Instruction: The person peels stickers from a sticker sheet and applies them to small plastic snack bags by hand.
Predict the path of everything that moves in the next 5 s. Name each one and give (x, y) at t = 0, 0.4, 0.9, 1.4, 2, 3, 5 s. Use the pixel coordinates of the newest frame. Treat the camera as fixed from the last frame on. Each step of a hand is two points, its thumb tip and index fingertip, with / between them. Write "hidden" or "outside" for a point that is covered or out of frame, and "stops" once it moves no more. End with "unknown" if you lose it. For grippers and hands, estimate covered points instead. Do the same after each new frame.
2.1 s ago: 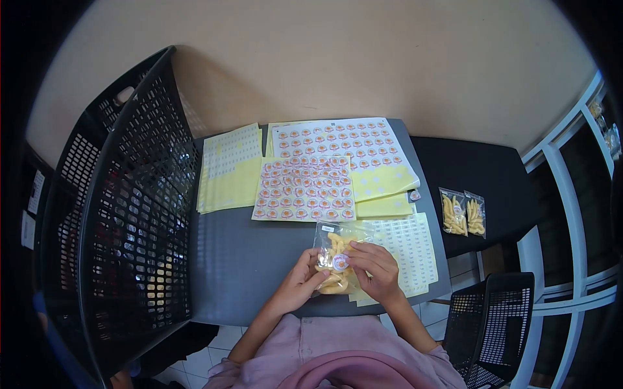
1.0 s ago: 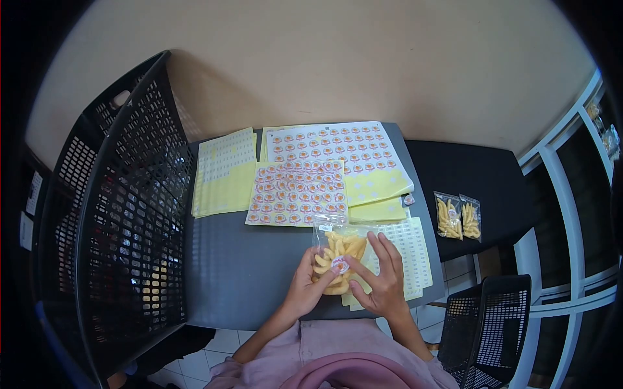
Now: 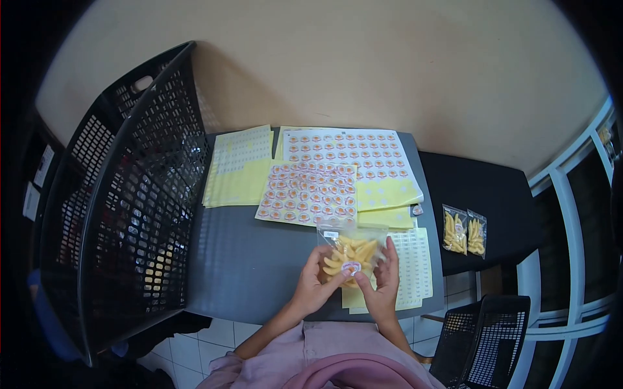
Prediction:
clear bag of yellow snacks: (349, 256) (328, 259) (328, 260) (392, 279) (417, 267) (497, 229) (495, 234)
round logo sticker: (351, 268) (330, 275) (329, 273) (394, 292) (423, 278) hidden hidden
left hand: (346, 272)/(337, 252) (327, 270)/(316, 256) (326, 268)/(317, 257) (394, 292)/(385, 273) (427, 276)/(418, 261) outside/(159, 382) unknown
right hand: (356, 272)/(394, 239) (335, 278)/(361, 242) (336, 276)/(363, 239) (399, 290)/(406, 274) (421, 295)/(428, 278) (501, 216)/(513, 211) (339, 298)/(338, 280)

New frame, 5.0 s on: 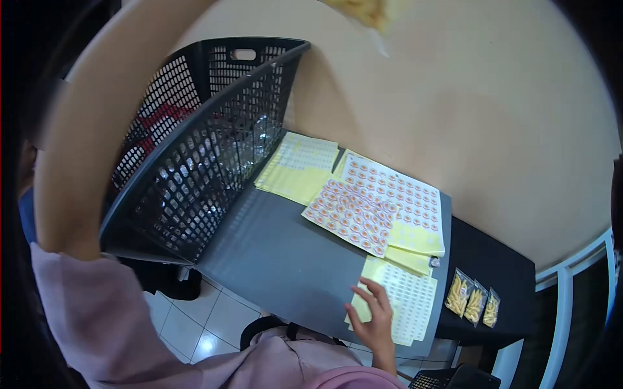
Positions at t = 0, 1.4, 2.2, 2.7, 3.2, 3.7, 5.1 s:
clear bag of yellow snacks: (370, 14) (374, 280) (380, 275) (375, 270) (371, 258) (375, 256) (368, 283)
left hand: outside (395, 264)/(398, 253) (404, 256)/(409, 218) (399, 248)/(398, 214) (394, 234)/(386, 193) (386, 218)/(386, 175) (320, 182)/(312, 167)
right hand: (357, 304)/(364, 288) (406, 263)/(407, 259) (405, 258)/(412, 255) (401, 251)/(408, 247) (399, 240)/(405, 237) (405, 237)/(408, 234) (394, 246)/(399, 247)

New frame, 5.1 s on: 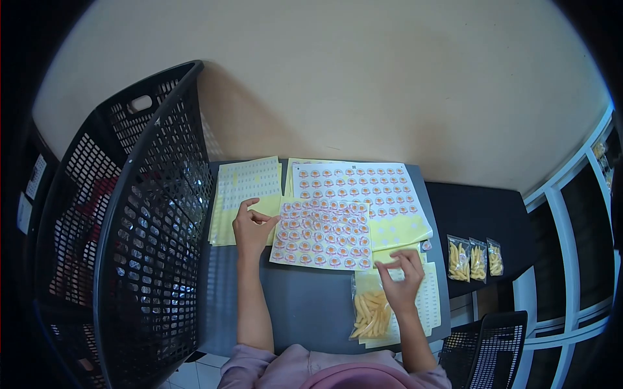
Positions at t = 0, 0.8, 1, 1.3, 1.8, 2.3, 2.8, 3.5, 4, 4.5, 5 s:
sheet of round pink and orange stickers: (322, 233) (319, 235) (319, 236) (314, 246) (308, 252) (316, 268) (277, 217) (281, 182) (270, 192) (270, 193) (280, 193)
left hand: (274, 217)/(258, 203) (282, 219)/(267, 210) (284, 221)/(266, 209) (285, 222)/(267, 193) (289, 227)/(283, 192) (288, 238)/(295, 196) unknown
right hand: (380, 262)/(386, 262) (321, 201)/(319, 192) (319, 203)/(314, 193) (313, 207)/(303, 194) (315, 221)/(307, 211) (320, 239)/(309, 222) (346, 201)/(352, 176) (337, 233)/(358, 203) (348, 244)/(361, 230) (356, 226)/(364, 224) (361, 231)/(370, 231)

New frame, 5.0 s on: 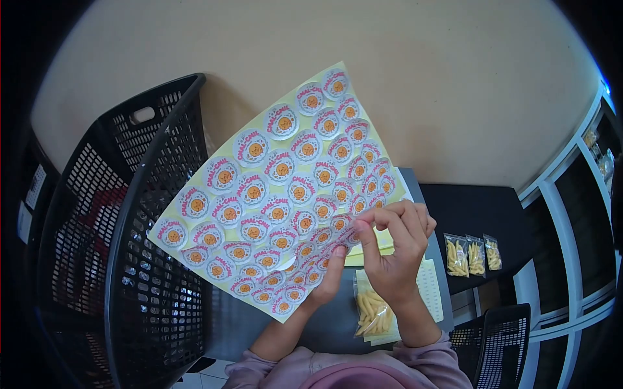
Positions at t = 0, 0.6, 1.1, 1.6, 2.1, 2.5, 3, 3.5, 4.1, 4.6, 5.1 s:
sheet of round pink and orange stickers: (284, 193) (283, 191) (284, 190) (287, 190) (294, 190) (314, 190) (320, 193) (319, 200) (322, 197) (318, 195) (324, 197)
round logo sticker: hidden hidden hidden hidden hidden hidden (372, 244) (374, 245) (378, 244) (387, 244) (395, 244)
left hand: (340, 254)/(336, 223) (336, 253)/(334, 223) (338, 250)/(334, 222) (334, 248)/(332, 226) (337, 248)/(335, 226) (346, 250)/(346, 230) (352, 253)/(354, 234) (357, 254)/(360, 233) (353, 251)/(355, 234) (347, 250)/(350, 233) (349, 248)/(350, 230)
right hand: (360, 223)/(367, 222) (355, 231)/(364, 215) (362, 224)/(368, 220) (402, 231)/(402, 234) (528, 302)/(523, 310) (504, 291)/(517, 278) (376, 263)/(379, 251) (374, 258)/(383, 249) (386, 250)/(390, 249) (396, 248)/(394, 245) (406, 247)/(400, 241)

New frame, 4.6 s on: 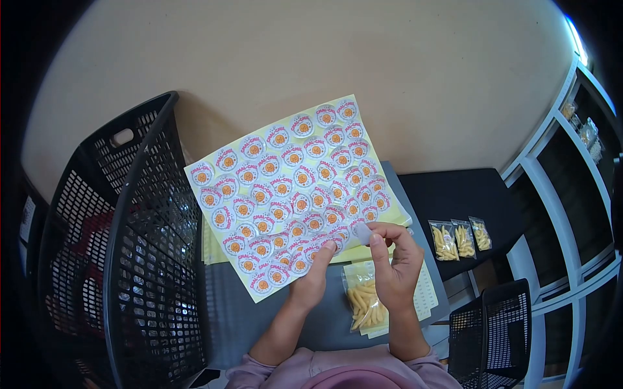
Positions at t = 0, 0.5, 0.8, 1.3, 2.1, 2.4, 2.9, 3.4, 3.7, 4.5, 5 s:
clear bag of yellow snacks: (364, 300) (364, 300) (364, 300) (364, 300) (369, 275) (370, 276) (373, 276) (371, 275) (370, 273) (363, 281) (344, 270)
sheet of round pink and orange stickers: (290, 194) (294, 195) (288, 188) (254, 225) stops
round logo sticker: (363, 233) (372, 233) (390, 234) (401, 288) (399, 286) (389, 289) (387, 288) (383, 286) (379, 284) (369, 289) (350, 279)
left hand: (327, 245)/(328, 228) (329, 243)/(329, 226) (315, 238)/(311, 223) (269, 253)/(270, 264) (374, 291)/(364, 265) (374, 296)/(368, 269) (374, 300)/(368, 271) (373, 299)/(366, 270) (374, 297)/(366, 269) (367, 284)/(367, 275) (358, 281)/(352, 266)
right hand: (373, 237)/(371, 234) (383, 234)/(377, 230) (401, 234)/(395, 232) (406, 289)/(403, 286) (407, 286)/(401, 279) (391, 298)/(394, 298) (385, 299)/(388, 298) (383, 296)/(385, 291) (372, 304)/(378, 289) (371, 315)/(378, 295) (414, 298)/(422, 283)

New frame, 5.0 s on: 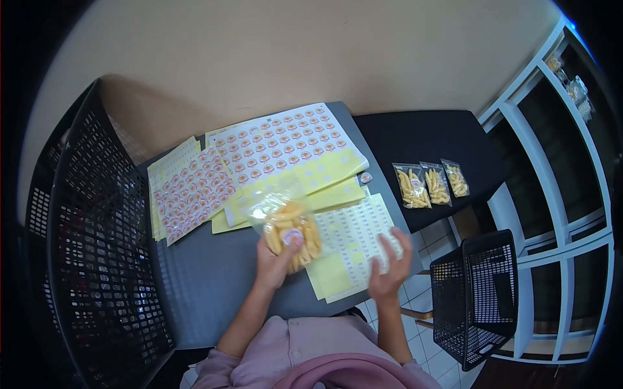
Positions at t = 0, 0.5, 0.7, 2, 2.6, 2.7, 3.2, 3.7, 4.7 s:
clear bag of yellow snacks: (284, 229) (269, 224) (267, 225) (227, 235) stops
round logo sticker: (292, 238) (269, 230) (264, 230) (227, 239) stops
left hand: (299, 240)/(293, 223) (269, 224)/(272, 212) (259, 222)/(275, 213) (230, 233)/(190, 218) (309, 245)/(290, 215) (308, 246)/(286, 214) (312, 240)/(293, 205) (323, 231)/(316, 216) (328, 229)/(323, 207)
right hand: (369, 258)/(377, 239) (407, 258)/(414, 249) (341, 263)/(353, 246) (373, 246)/(394, 231) (320, 254)/(336, 224) (322, 252)/(340, 223) (321, 252)/(341, 223) (325, 252)/(340, 224) (336, 222)/(335, 219)

